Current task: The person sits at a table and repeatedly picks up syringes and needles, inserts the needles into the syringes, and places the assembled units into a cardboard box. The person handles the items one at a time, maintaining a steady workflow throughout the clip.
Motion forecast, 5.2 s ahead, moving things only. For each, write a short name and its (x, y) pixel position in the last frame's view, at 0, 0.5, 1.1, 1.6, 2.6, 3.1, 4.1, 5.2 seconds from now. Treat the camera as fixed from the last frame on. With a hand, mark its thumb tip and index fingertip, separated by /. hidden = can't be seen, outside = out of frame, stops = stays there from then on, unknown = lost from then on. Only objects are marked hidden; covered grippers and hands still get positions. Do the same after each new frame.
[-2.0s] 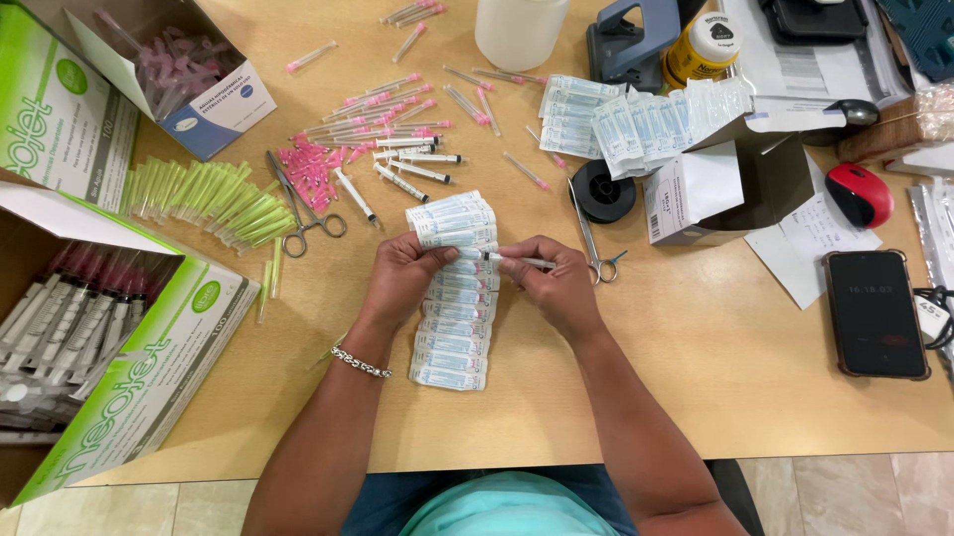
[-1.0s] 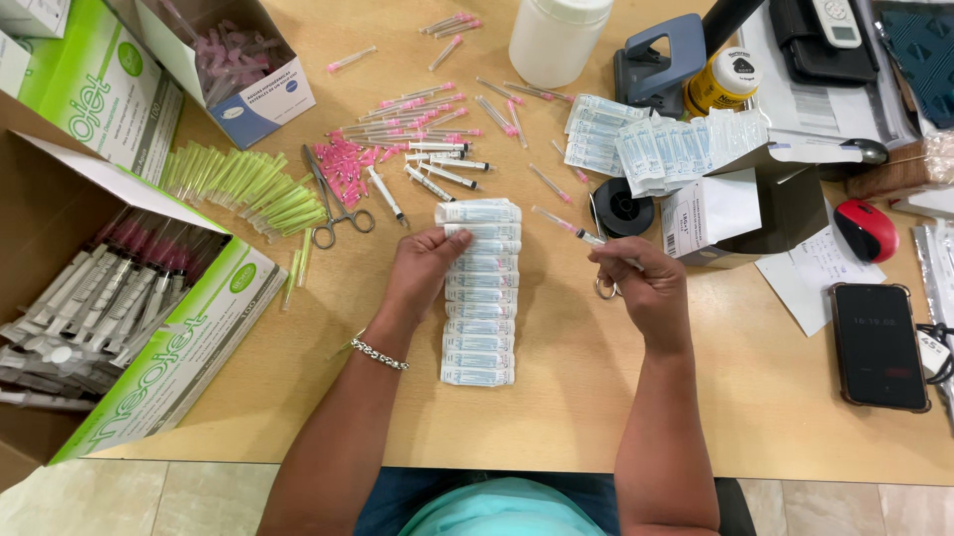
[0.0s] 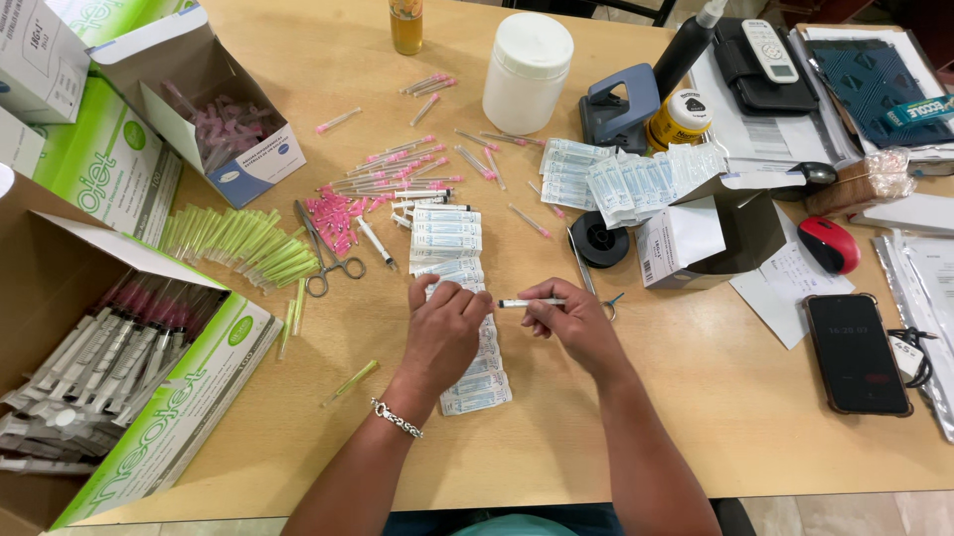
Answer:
blister strip of packaged needles: (459, 308) (459, 308) (459, 308) (459, 308) (459, 308) (459, 311) (478, 318) (461, 318)
small clear syringe: (532, 302) (538, 270) (1, 462) (18, 424) hidden hidden hidden hidden
small clear syringe: (374, 240) (374, 240) (374, 240) (374, 240) (376, 241) (522, 224) (533, 271) (519, 292)
left hand: (493, 304)/(488, 305) (475, 286)/(454, 250) (464, 269)/(442, 238) (462, 271)/(443, 237) (466, 299)/(440, 292) (473, 313)/(421, 278) (468, 275)/(470, 276) (458, 270)/(458, 271)
right hand: (532, 304)/(526, 299) (539, 274)/(542, 266) (21, 483)/outside (31, 419)/outside (368, 236)/(382, 218) (493, 222)/(491, 216) (502, 273)/(517, 257) (514, 293)/(512, 287)

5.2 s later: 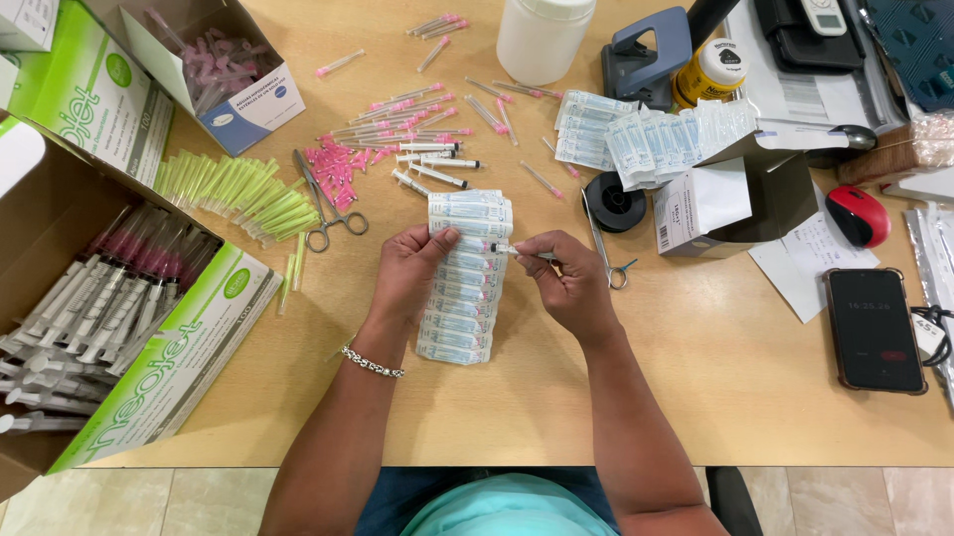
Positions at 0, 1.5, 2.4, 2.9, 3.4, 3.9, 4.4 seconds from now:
blister strip of packaged needles: (464, 277) (487, 286) (447, 270) (436, 296) (450, 283) (359, 236) (389, 231)
small clear syringe: (525, 253) (589, 244) (153, 332) outside hidden hidden hidden
left hand: (462, 228)/(461, 229) (472, 256)/(469, 257) (479, 236)/(472, 219) (486, 258)/(484, 237) (486, 249)/(479, 225) (353, 192)/(351, 182) (385, 204)/(383, 187)
right hand: (519, 253)/(518, 248) (579, 240)/(576, 238) (163, 343)/(158, 275) (15, 413)/outside outside (510, 178)/(506, 168) (446, 187)/(452, 187)

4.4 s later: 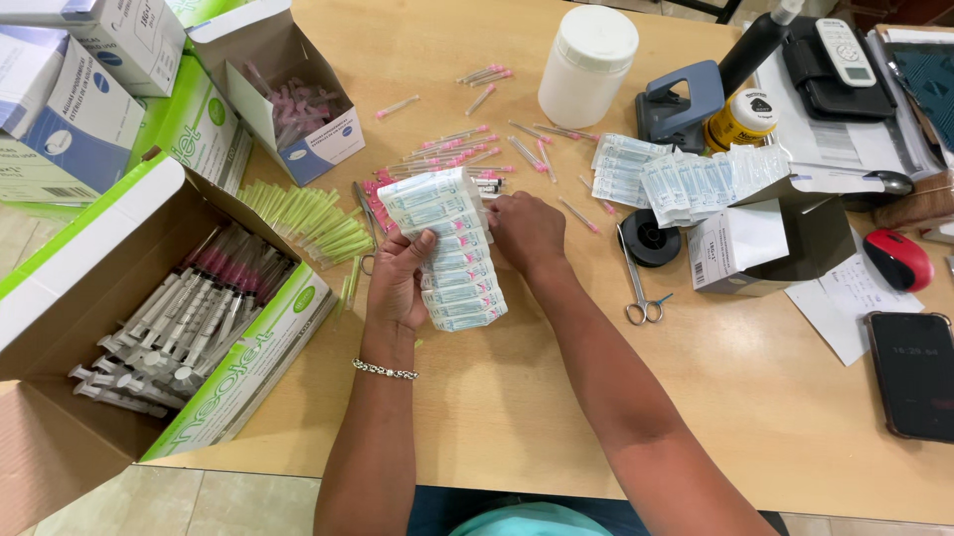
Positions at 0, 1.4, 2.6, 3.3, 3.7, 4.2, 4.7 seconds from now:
blister strip of packaged needles: (447, 249) (492, 285) (504, 265) (511, 269) (509, 269) (528, 250) (566, 304)
small clear syringe: (489, 207) (561, 276) (513, 297) (92, 437) (112, 411) hidden hidden
left hand: (435, 227)/(434, 212) (500, 260)/(495, 261) (500, 245)/(495, 256) (499, 250)/(504, 253) (497, 251)/(502, 253) (529, 275)/(525, 261) (570, 316)/(565, 300)
right hand: (487, 214)/(492, 215) (548, 275)/(546, 270) (509, 308)/(512, 286) (85, 436)/(75, 413) (107, 422)/(108, 422) (270, 290)/(241, 282) (465, 213)/(477, 211)

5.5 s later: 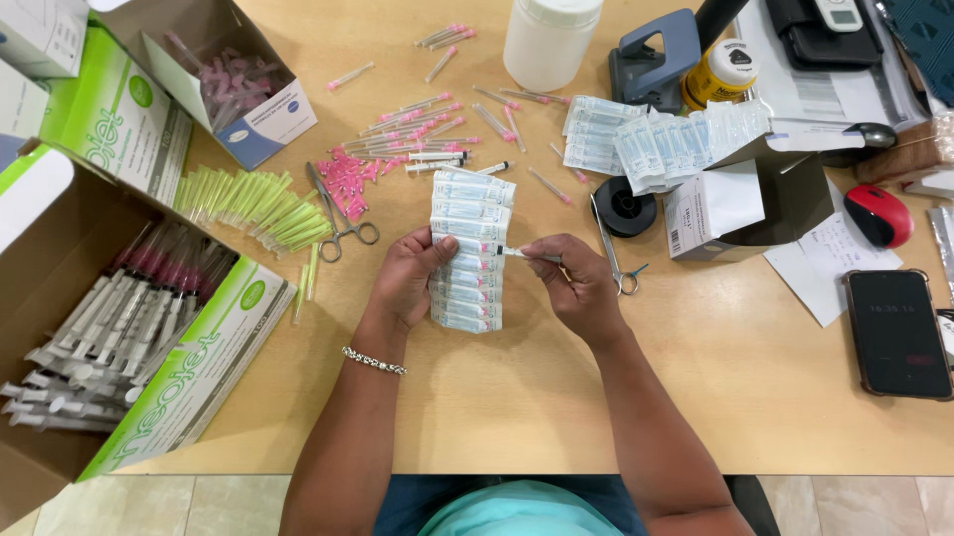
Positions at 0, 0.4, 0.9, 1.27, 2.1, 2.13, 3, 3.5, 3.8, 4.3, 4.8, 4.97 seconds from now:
blister strip of packaged needles: (470, 250) (473, 251) (458, 245) (477, 252) (477, 252) (477, 252) (463, 258) (472, 266) (463, 259) (452, 262) (439, 238) (439, 238)
small clear syringe: (529, 255) (523, 253) (546, 247) (549, 247) (550, 238) (552, 236) (537, 262) (518, 268) (509, 266) (532, 261) (550, 259) (538, 271)
left hand: (464, 237)/(466, 229) (471, 242)/(473, 241) (443, 235)/(449, 230) (479, 247)/(436, 200) (384, 217)/(380, 205) (394, 220)/(389, 209) (436, 223)/(446, 230) (443, 231)/(450, 242) (442, 230)/(444, 243) (409, 215)/(411, 212) (501, 275)/(493, 256) (497, 277)/(495, 281)
right hand: (530, 257)/(525, 253) (527, 257)/(521, 255) (546, 251)/(542, 249) (547, 252)/(545, 251) (547, 242)/(548, 233) (549, 239)/(550, 230) (524, 266)/(529, 254) (515, 271)/(514, 269) (499, 267)/(498, 261) (523, 267)/(523, 256) (547, 263)/(545, 253) (535, 270)/(530, 264)

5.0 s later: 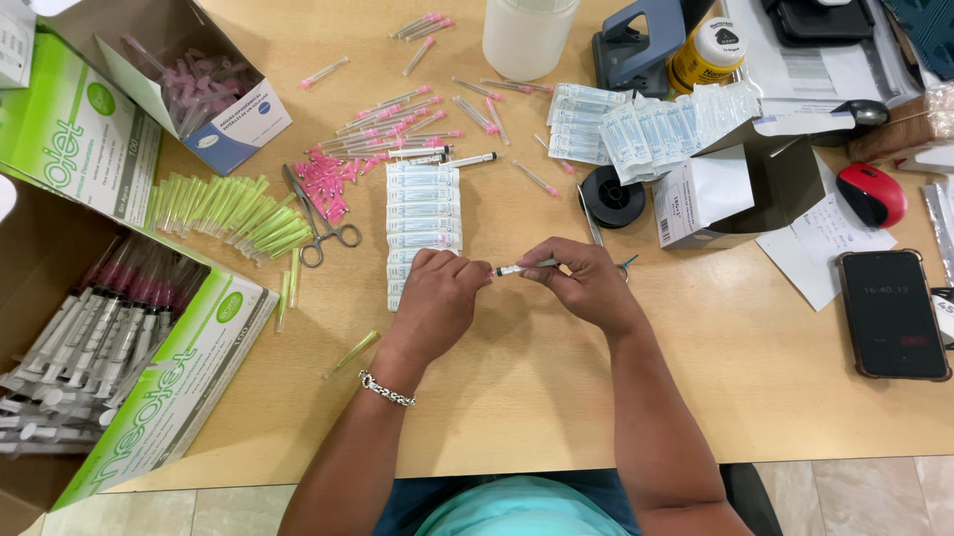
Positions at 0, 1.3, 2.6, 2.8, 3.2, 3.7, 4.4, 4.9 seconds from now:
blister strip of packaged needles: (423, 235) (423, 235) (441, 244) (436, 245) (438, 244) (446, 243) (452, 252) (456, 250)
small clear syringe: (471, 161) (471, 161) (478, 158) (468, 159) (504, 167) (507, 227) (502, 236) (503, 251)
left hand: (486, 274)/(485, 279) (434, 230)/(413, 201) (433, 227)/(426, 215) (425, 222)/(421, 211) (425, 222)/(421, 211) (436, 225)/(432, 215) (447, 232)/(445, 234) (446, 242)/(448, 243)
right hand: (524, 266)/(519, 260) (4, 494)/outside (498, 156)/(494, 150) (466, 153)/(467, 150) (485, 170)/(495, 164) (514, 232)/(499, 222) (516, 237)/(498, 233) (509, 249)/(496, 251)

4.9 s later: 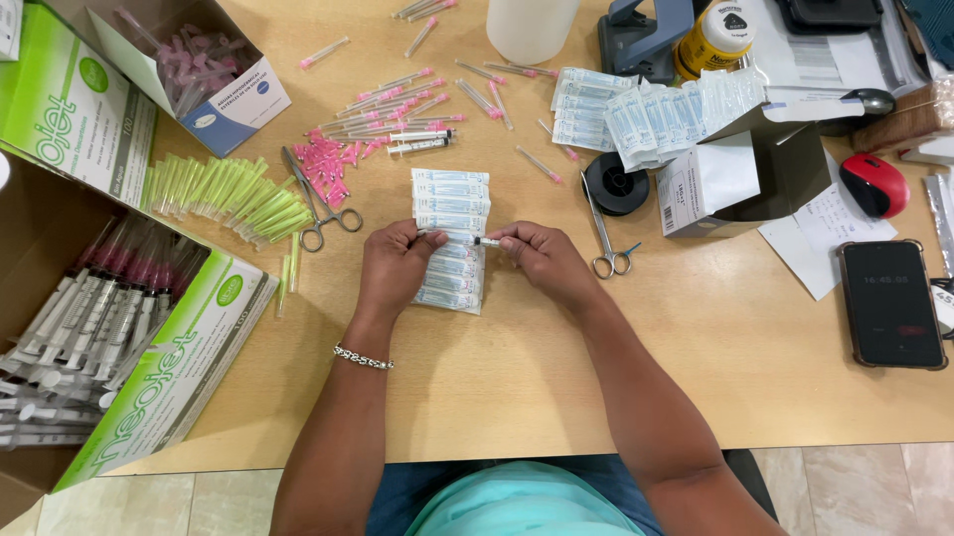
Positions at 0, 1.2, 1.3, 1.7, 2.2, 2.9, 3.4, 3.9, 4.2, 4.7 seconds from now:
blister strip of packaged needles: (450, 241) (439, 223) (413, 213) (481, 242) stops
small clear syringe: (498, 243) (550, 222) (547, 222) (544, 228) (511, 239) (73, 404) outside hidden hidden hidden
left hand: (440, 233)/(443, 235) (437, 218)/(413, 207) (449, 225)/(384, 196) (451, 231)/(428, 215) (475, 259)/(480, 257) (429, 205)/(392, 178) (433, 207)/(399, 178) (422, 204)/(388, 177) (390, 197)/(372, 180) (438, 215)/(429, 214)
right hand: (504, 241)/(491, 243) (546, 225)/(542, 215) (548, 226)/(545, 217) (543, 231)/(538, 221) (526, 243)/(516, 233) (63, 417)/(54, 402) outside (38, 502)/outside (379, 159)/(357, 144) (425, 150)/(434, 142)

